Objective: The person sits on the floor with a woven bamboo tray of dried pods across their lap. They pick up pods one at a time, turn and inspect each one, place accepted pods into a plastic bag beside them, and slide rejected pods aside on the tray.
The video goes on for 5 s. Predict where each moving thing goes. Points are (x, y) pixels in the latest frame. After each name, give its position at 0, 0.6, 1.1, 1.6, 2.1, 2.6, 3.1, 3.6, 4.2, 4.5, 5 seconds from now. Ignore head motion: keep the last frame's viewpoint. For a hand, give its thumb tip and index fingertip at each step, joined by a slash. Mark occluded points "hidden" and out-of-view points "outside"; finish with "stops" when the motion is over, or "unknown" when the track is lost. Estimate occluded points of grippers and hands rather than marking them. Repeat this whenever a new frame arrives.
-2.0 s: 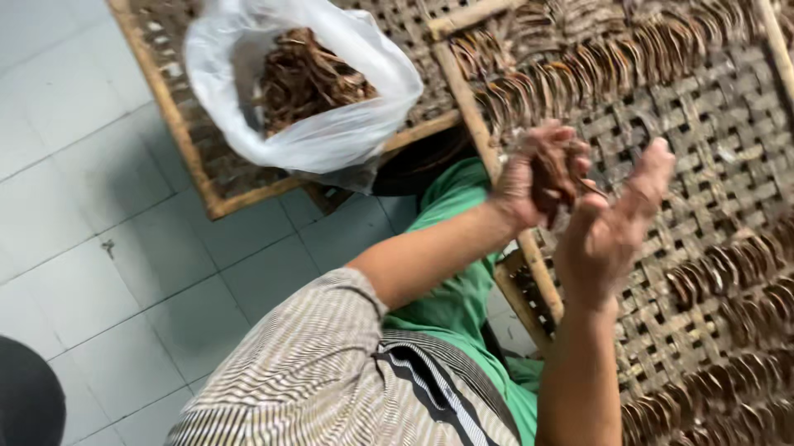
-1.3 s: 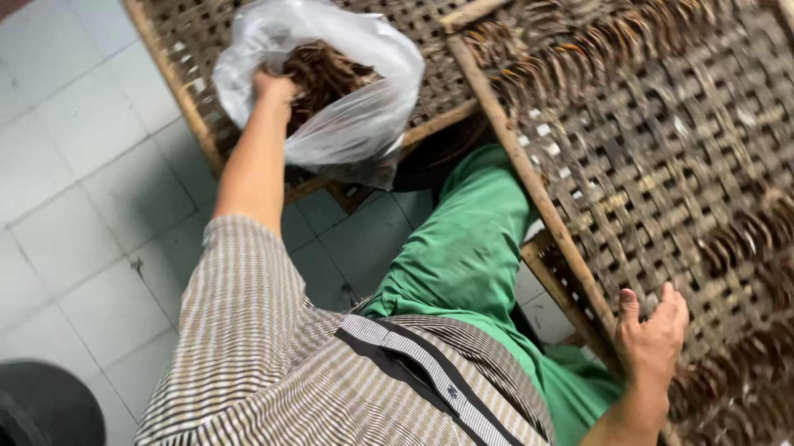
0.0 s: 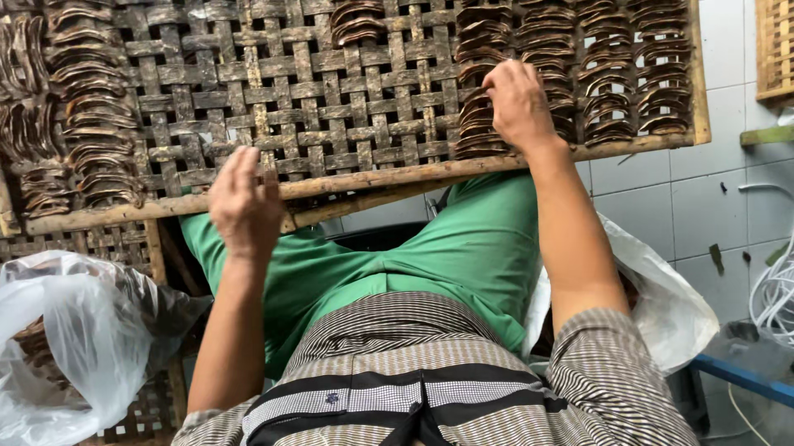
handful of dried brown pods: (479, 107) (482, 102) (489, 109) (494, 97) (464, 145) (541, 98) (558, 95) (536, 122) (532, 134) (555, 117) (541, 100)
handful of dried brown pods: hidden hidden hidden (419, 157) (378, 162) (488, 156) (507, 147) (481, 136) (493, 129) (513, 73) (513, 41)
left hand: (271, 166)/(248, 147) (353, 186)/(344, 162) (377, 179)/(372, 160) (426, 162)/(422, 162) (393, 171)/(392, 172) (484, 162)/(492, 148) (494, 153)/(505, 142) (500, 145)/(486, 147) (506, 133)/(500, 135) (506, 79)/(517, 60) (504, 51)/(510, 45)
right hand: (491, 87)/(489, 83) (503, 108)/(499, 100) (510, 113)/(510, 109) (512, 113)/(513, 103) (497, 148)/(484, 139) (561, 114)/(557, 99) (582, 101)/(588, 89) (564, 125)/(563, 118) (575, 140)/(561, 129) (587, 125)/(581, 110) (585, 101)/(575, 91)

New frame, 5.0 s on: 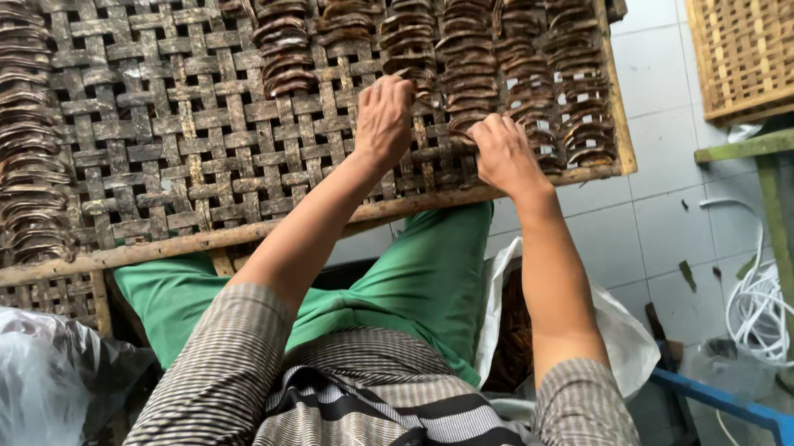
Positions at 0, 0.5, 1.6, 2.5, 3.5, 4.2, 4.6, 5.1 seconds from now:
translucent plastic bag of pods: (60, 382) (60, 382) (60, 382) (60, 382) (60, 382) (39, 361) outside outside
handful of dried brown pods: (466, 138) (459, 109) (466, 78) (430, 122) hidden hidden hidden hidden
handful of dried brown pods: (409, 89) (411, 93) (400, 69) (313, 173) outside hidden hidden hidden
left hand: (402, 99)/(408, 93) (407, 104)/(408, 100) (410, 103)/(413, 83) (308, 157)/(312, 136) outside outside outside outside
right hand: (487, 143)/(474, 134) (474, 125)/(471, 110) (475, 90)/(477, 77) (433, 133)/(438, 111) outside/(15, 296) outside outside outside

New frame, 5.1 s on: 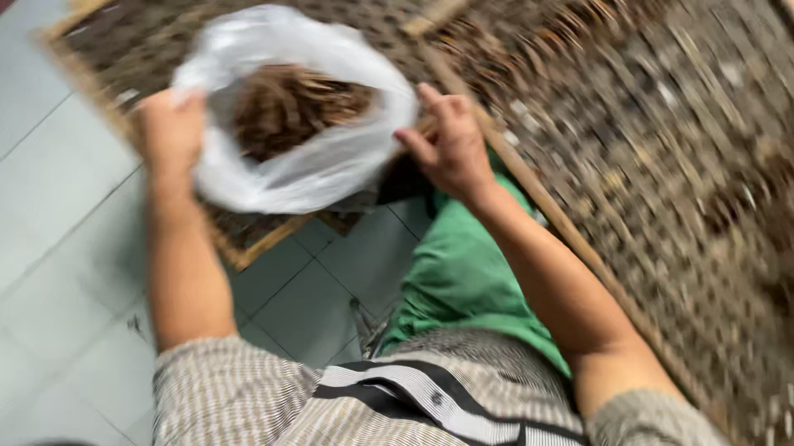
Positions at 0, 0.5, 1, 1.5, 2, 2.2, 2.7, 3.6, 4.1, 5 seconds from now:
translucent plastic bag of pods: (295, 111) (355, 152) stops
handful of dried brown pods: hidden hidden (767, 435) outside outside outside outside outside outside outside
left hand: (197, 99)/(185, 117) (430, 151)/(420, 129) (686, 306)/(707, 293) (708, 339)/(737, 328) (740, 387)/(771, 382) (744, 400)/(777, 395) (739, 390)/(770, 382) (704, 419)/(763, 401) (668, 371)/(710, 360) outside
right hand: (406, 137)/(423, 95) (782, 365)/(790, 356) outside/(779, 439) outside outside outside outside outside outside outside

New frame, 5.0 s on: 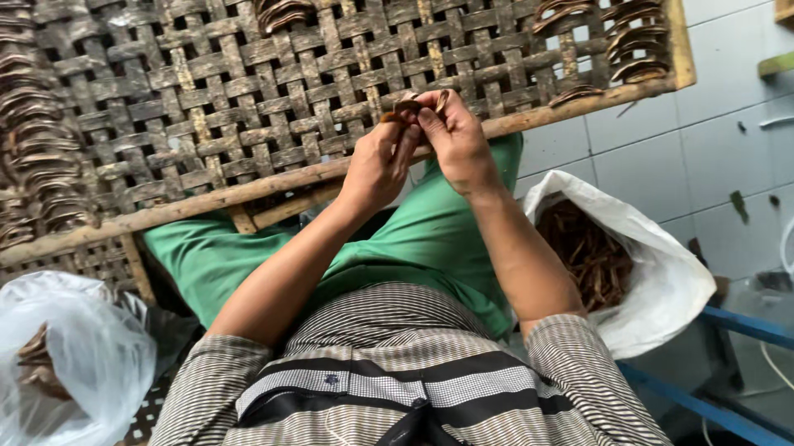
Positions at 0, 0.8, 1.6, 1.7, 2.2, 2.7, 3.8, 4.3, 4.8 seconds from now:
handful of dried brown pods: (409, 111) (383, 85) (353, 98) (354, 103) (333, 139) (326, 147) (341, 141) (407, 131) (323, 143)
handful of dried brown pods: hidden (474, 94) (636, 43) (652, 18) (675, 9) (643, 41) (676, 50) (646, 67) (625, 1)
left hand: (417, 130)/(416, 111) (367, 100)/(368, 81) (357, 105)/(358, 99) (362, 112)/(360, 106) (337, 133)/(339, 134) (331, 144)/(335, 139) (352, 142)/(357, 137) (419, 138)/(426, 136) (331, 148)/(340, 142)
right hand: (421, 110)/(413, 104) (453, 90)/(440, 89) (638, 53)/(636, 38) (663, 34)/(658, 8) (689, 16)/outside (653, 43)/(651, 37) (689, 53)/(698, 39) (655, 74)/(657, 50) (642, 6)/outside

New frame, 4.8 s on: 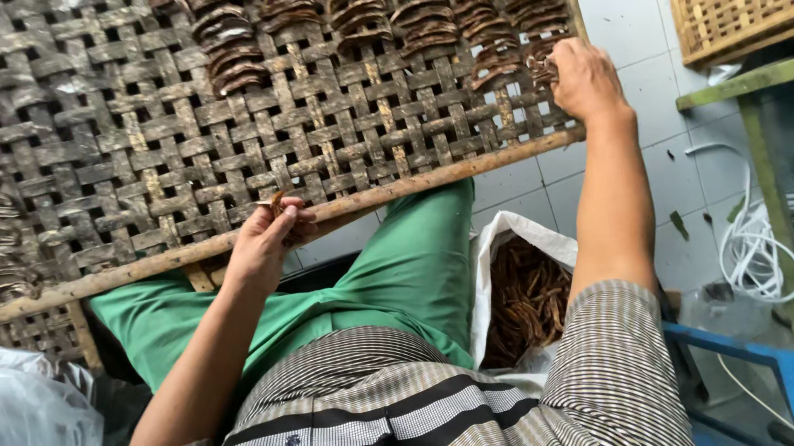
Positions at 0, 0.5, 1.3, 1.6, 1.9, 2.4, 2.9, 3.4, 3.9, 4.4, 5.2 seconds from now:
woven bamboo tray with rows of pods: (261, 114) (261, 114) (261, 114) (261, 114) (261, 114) (261, 114) (261, 114) (261, 114) (177, 139) (164, 171) (224, 187)
handful of dried brown pods: (280, 206) (282, 208) (272, 206) (259, 194) (133, 222) outside hidden hidden hidden hidden hidden
handful of dried brown pods: (543, 71) (555, 73) (537, 41) (436, 94) (131, 209) hidden hidden hidden hidden hidden hidden
handful of dried brown pods: hidden hidden hidden hidden hidden hidden hidden hidden (311, 192) (311, 192) (376, 275)
left hand: (289, 210)/(298, 203) (291, 211)/(300, 205) (280, 208)/(290, 203) (264, 203)/(274, 176) (135, 226)/(124, 189) outside outside outside outside/(5, 296) outside (334, 207)/(345, 192)
right hand: (558, 75)/(559, 60) (567, 75)/(575, 66) (545, 62)/(558, 34) (429, 121)/(435, 103) (133, 252)/(150, 204) outside (160, 282)/(158, 241) (214, 231)/(213, 210) (467, 161)/(470, 161) (490, 204)/(488, 209) (438, 220)/(422, 215)

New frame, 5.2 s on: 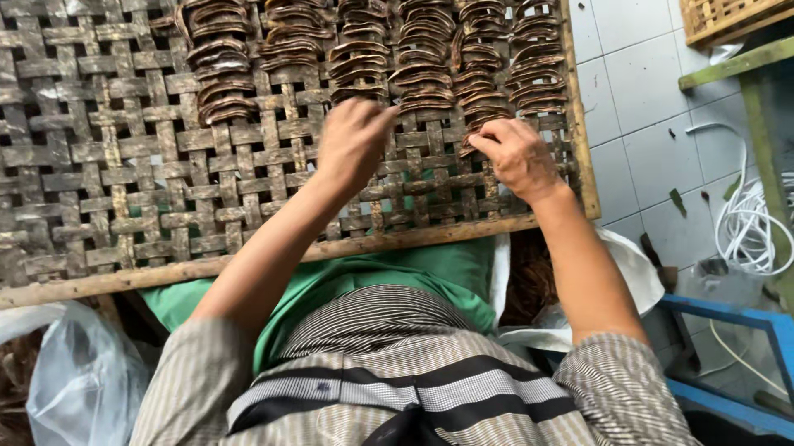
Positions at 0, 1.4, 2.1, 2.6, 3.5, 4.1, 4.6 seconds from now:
handful of dried brown pods: (422, 102) (438, 80) (430, 92) (436, 58) (415, 72) (391, 115) (385, 124)
handful of dried brown pods: (475, 142) (514, 147) (493, 104) (483, 68) (546, 33) (539, 47) (525, 83)
left hand: (382, 128)/(395, 111) (432, 94)/(437, 76) (429, 113)/(435, 98) (434, 83)/(439, 62) (418, 88)/(416, 78) (402, 124)/(404, 116) (394, 126)/(398, 122)
right hand: (489, 146)/(472, 139) (505, 145)/(496, 132) (495, 102)/(483, 91) (495, 63)/(478, 57) (546, 44)/(536, 24) (536, 59)/(532, 37) (542, 84)/(535, 66)

